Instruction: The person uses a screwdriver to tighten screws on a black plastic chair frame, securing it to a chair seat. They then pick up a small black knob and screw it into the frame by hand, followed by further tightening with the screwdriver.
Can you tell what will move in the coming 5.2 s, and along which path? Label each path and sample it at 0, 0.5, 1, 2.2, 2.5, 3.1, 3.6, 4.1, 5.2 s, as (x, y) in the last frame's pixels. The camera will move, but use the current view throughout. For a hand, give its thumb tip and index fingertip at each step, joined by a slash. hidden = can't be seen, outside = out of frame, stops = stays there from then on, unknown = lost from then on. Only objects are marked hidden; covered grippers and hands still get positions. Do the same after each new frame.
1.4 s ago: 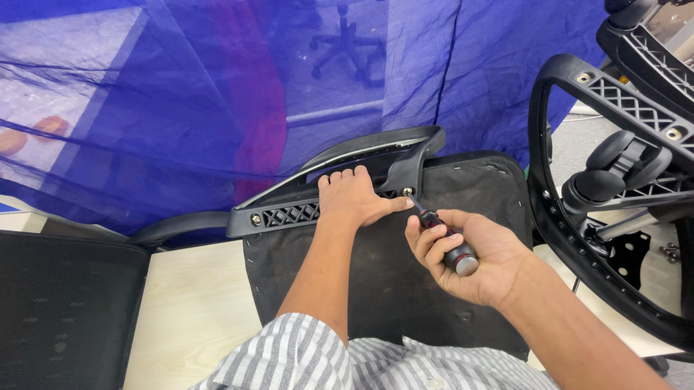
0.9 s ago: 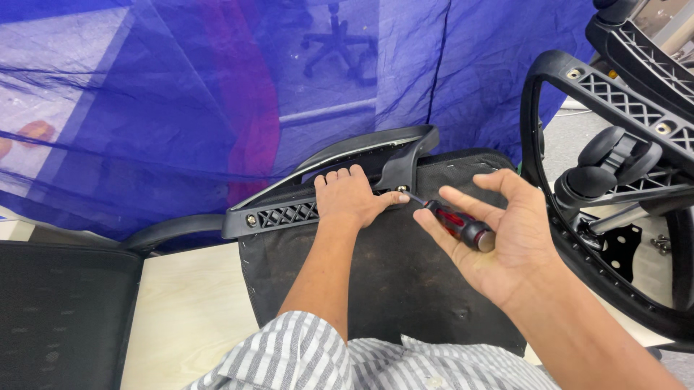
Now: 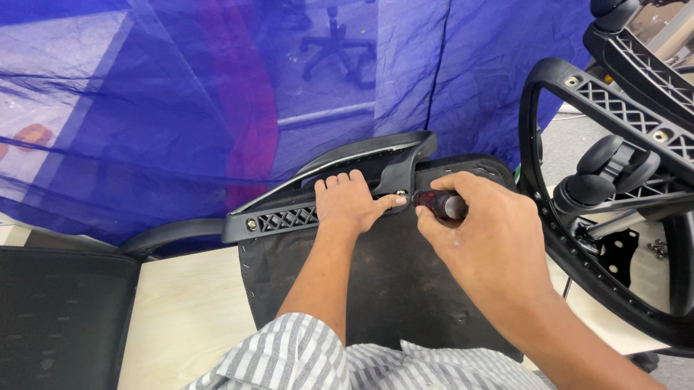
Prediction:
red and black screwdriver: (436, 203) (431, 202) (420, 207) (416, 190) (415, 187) (423, 183) (421, 180) (414, 177) hidden
left hand: (408, 200)/(353, 189) (406, 197)/(353, 185) (407, 198)/(353, 184) (403, 194)/(353, 182) (402, 193)/(353, 181) (401, 192)/(354, 183) (398, 190)/(351, 182) (391, 187)/(344, 180) (399, 193)/(346, 175)
right hand: (424, 211)/(436, 191) (413, 204)/(439, 191) (415, 228)/(429, 191) (415, 177)/(450, 194) (419, 201)/(444, 174) (421, 186)/(451, 180) (409, 195)/(441, 166) (413, 183)/(414, 165) (401, 137)/(435, 147)

